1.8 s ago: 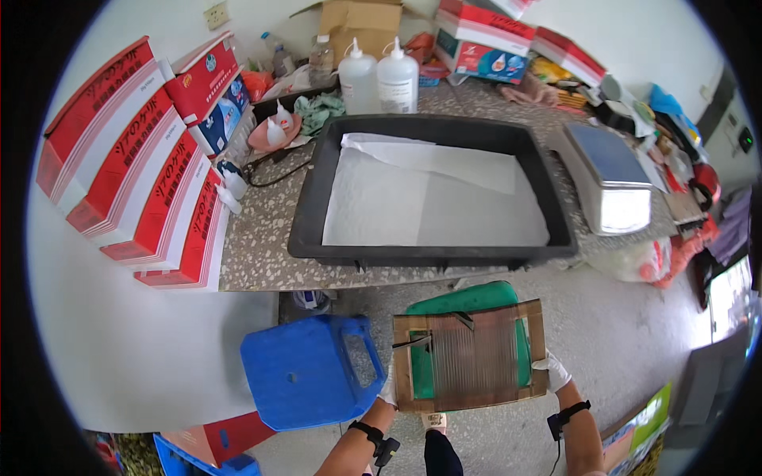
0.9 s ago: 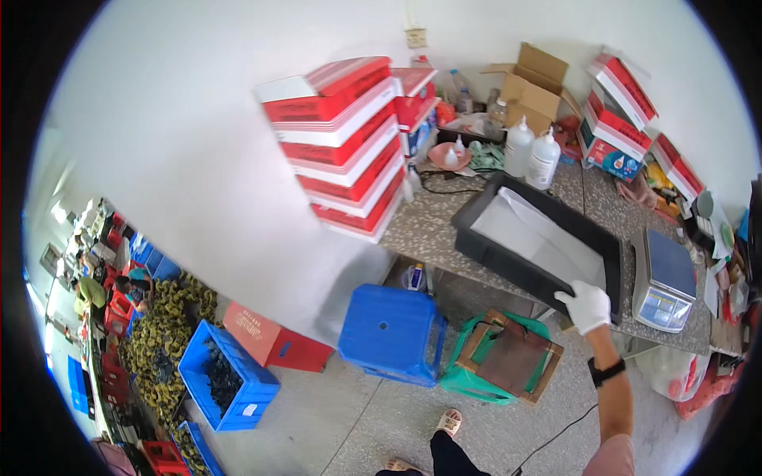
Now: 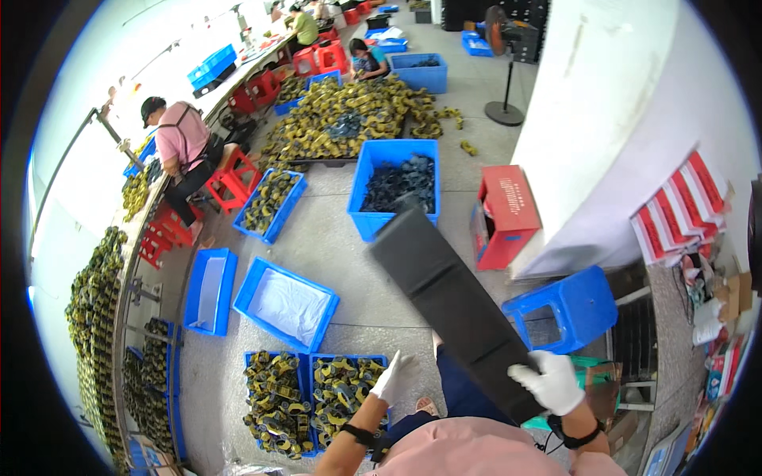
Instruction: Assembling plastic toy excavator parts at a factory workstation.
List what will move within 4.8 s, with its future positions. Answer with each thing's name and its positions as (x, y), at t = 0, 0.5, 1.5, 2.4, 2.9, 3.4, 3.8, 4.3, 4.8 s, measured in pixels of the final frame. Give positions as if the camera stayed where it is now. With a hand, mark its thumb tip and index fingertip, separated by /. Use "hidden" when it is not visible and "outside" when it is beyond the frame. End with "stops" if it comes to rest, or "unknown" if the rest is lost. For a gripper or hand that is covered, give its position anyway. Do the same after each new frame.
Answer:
black plastic tray: (458, 312) (372, 331) (287, 249) (280, 199) (298, 210) (297, 199) (303, 204) (305, 193) (325, 204)
white liner sheet: (492, 364) (366, 334) (281, 243) (273, 189) (298, 196) (305, 192) (306, 194) (315, 198) (347, 188)
left hand: (401, 358)/(415, 359) (367, 322)/(374, 318) (280, 228)/(289, 224) (268, 177)/(275, 172) (284, 190)/(287, 191) (286, 176)/(287, 186) (288, 200)/(287, 192) (295, 197)/(291, 187) (312, 200)/(317, 191)
right hand: (512, 369)/(521, 369) (386, 272)/(376, 238) (276, 187)/(279, 185) (267, 162)/(267, 161) (282, 190)/(286, 189) (289, 198)/(294, 196) (307, 214)/(321, 214) (325, 202)/(325, 203) (334, 182)/(342, 186)

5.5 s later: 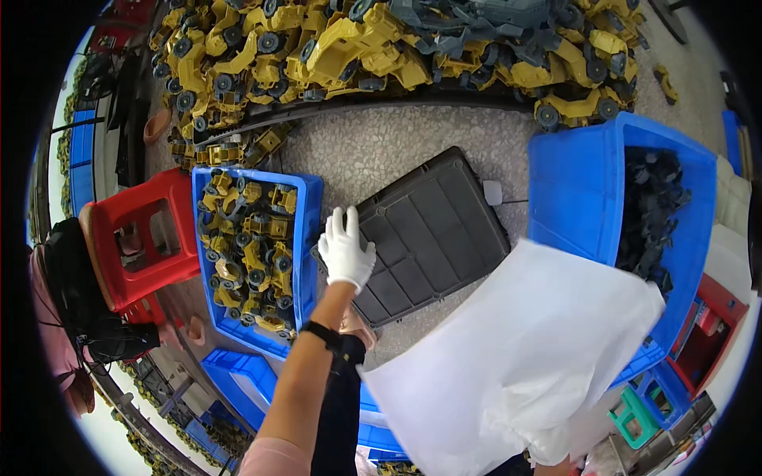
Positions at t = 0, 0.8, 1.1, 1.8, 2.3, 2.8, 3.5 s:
black plastic tray: (417, 238) (455, 218) (455, 218) hidden hidden hidden hidden
white liner sheet: (512, 357) (459, 292) (427, 298) (447, 280) (461, 270) stops
left hand: (369, 243)/(354, 211) (395, 300)/(397, 290) (369, 329)/(370, 313) (393, 298)/(405, 280) (281, 356)/(291, 333) (275, 391)/(294, 368) (358, 254)/(372, 218)
right hand: (532, 408)/(536, 378) (496, 355)/(497, 350) (472, 351)/(479, 347) (470, 298)/(484, 272) (488, 330)/(487, 325) (502, 414)/(501, 410) (526, 288)/(534, 277)

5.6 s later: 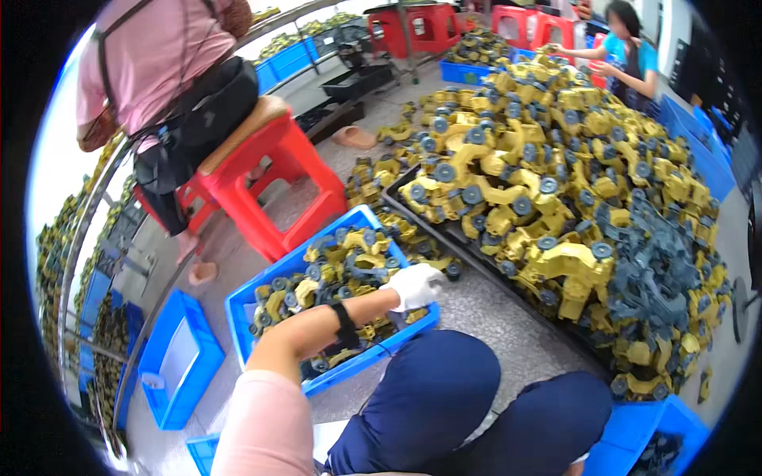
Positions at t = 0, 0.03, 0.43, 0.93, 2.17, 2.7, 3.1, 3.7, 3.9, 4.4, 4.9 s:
yellow toy chassis with wheels: hidden hidden hidden hidden (479, 334) (506, 288) (541, 289) (551, 293) (560, 260) (530, 255) (532, 262)
grey plastic toy body shell: hidden hidden hidden hidden (657, 228) (657, 228) (657, 228) (691, 193) (642, 230) (571, 269) (573, 292)
left hand: (439, 297)/(441, 286) (439, 298)/(439, 284) (439, 305)/(426, 296) (420, 277)/(408, 281) (495, 312)/(514, 300) (518, 284)/(517, 288) (549, 272)/(553, 281) (568, 275)/(573, 280) (562, 256)/(586, 240) (523, 289)/(549, 239) (521, 308)/(551, 245)

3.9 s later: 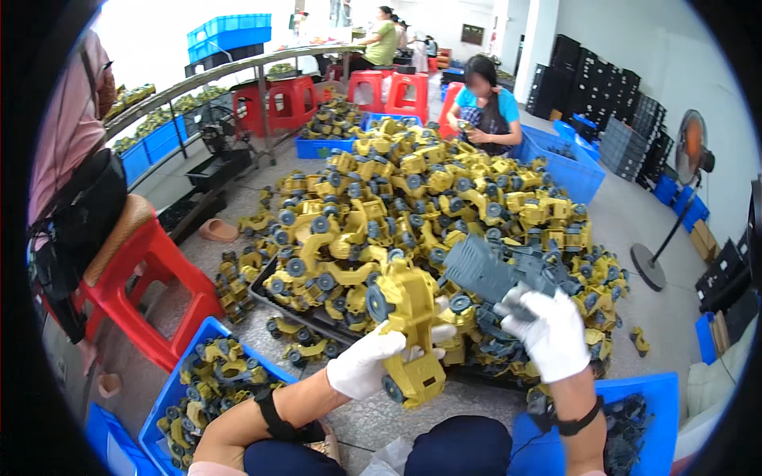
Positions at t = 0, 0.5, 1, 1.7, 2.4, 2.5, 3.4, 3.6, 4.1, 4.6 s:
yellow toy chassis with wheels: (407, 333) (377, 337) (382, 341) (392, 345) (390, 352) (392, 352) (406, 340) (407, 324) (228, 346) (158, 455)
grey plastic toy body shell: (494, 274) (429, 331) (434, 352) (431, 365) (427, 375) (428, 376) (433, 348) (428, 324) (244, 336) (165, 453)
left hand: (402, 335)/(434, 304) (375, 371)/(397, 314) (386, 382)/(401, 318) (393, 387)/(398, 321) (402, 375)/(400, 330) (403, 379)/(402, 333) (422, 388)/(431, 336) (429, 360)/(429, 311) (231, 344)/(237, 331) (162, 449)/(154, 450)
right hand: (527, 295)/(521, 286) (421, 366)/(423, 317) (423, 379)/(433, 360) (417, 391)/(433, 365) (415, 404)/(426, 369) (416, 402)/(426, 370) (412, 374)/(445, 318) (427, 328)/(436, 284) (392, 365)/(383, 360) (393, 416)/(393, 415)

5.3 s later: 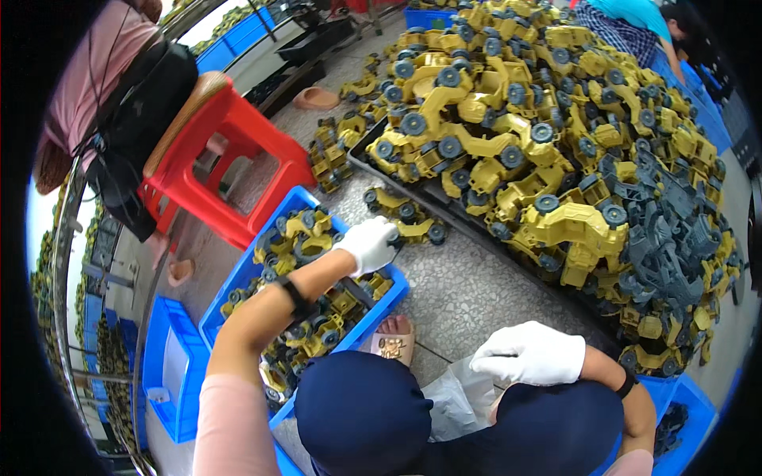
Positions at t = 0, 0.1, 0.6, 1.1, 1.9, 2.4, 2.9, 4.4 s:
yellow toy chassis with wheels: (417, 232) (419, 231) (449, 268) (538, 272) (544, 274) (552, 286) (555, 269) (565, 262)
grey plastic toy body shell: hidden hidden hidden hidden (672, 263) (698, 216) (625, 249) (607, 307)
left hand: (390, 248)/(394, 234) (402, 239)/(407, 229) (433, 275)/(436, 268) (528, 290)/(547, 248) (561, 281)/(567, 264) (571, 309)/(583, 278) (571, 304)/(584, 263) (565, 289)/(579, 243)
right hand: (482, 366)/(478, 366) (492, 367)/(487, 368) (485, 310)/(499, 266) (533, 286)/(530, 256) (675, 285)/(681, 265) (713, 216)/(706, 207) (631, 282)/(652, 269) (583, 332)/(638, 274)

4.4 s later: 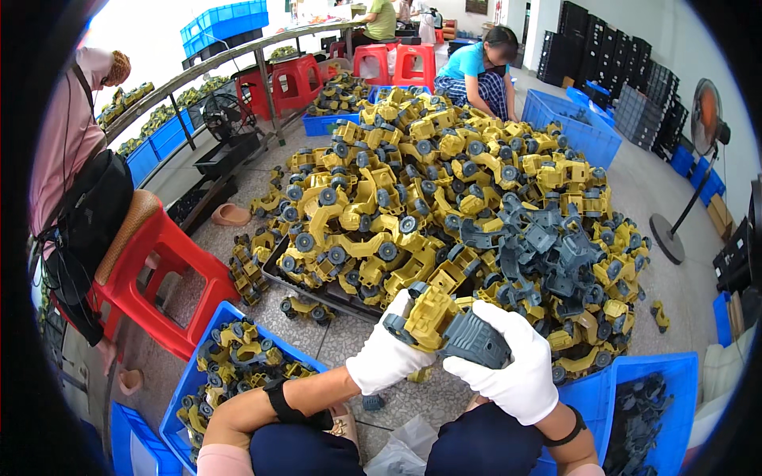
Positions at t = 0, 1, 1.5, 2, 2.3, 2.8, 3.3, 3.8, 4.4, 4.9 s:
yellow toy chassis with wheels: (429, 319) (429, 324) (433, 314) (414, 307) (291, 306) (181, 460) (182, 412) hidden hidden hidden
grey plastic toy body shell: (476, 340) (465, 350) (458, 314) (434, 293) (312, 290) (188, 456) hidden hidden hidden hidden
yellow toy chassis with wheels: (365, 413) (365, 413) (365, 413) (365, 413) (365, 413) (365, 413) (365, 413) (365, 413) (370, 411) (351, 373)
grey plastic toy body shell: (373, 401) (373, 401) (373, 401) (373, 401) (373, 401) (373, 401) (373, 401) (373, 401) (377, 393) (398, 361)
left hand: (444, 339)/(442, 301) (441, 338)/(449, 304) (465, 371)/(477, 329) (422, 310)/(437, 290) (292, 315)/(309, 296) (188, 459)/(176, 455) (189, 408)/(177, 399) (352, 411)/(359, 392) (380, 415)/(369, 426) (364, 383)/(368, 364)
right hand: (450, 364)/(481, 308) (441, 379)/(469, 308) (454, 332)/(469, 274) (436, 267)/(433, 244) (428, 362)/(417, 342) (443, 420)/(431, 411) (422, 432)/(412, 425) (444, 394)/(439, 388) (387, 398)/(387, 394) (393, 381)/(396, 366)

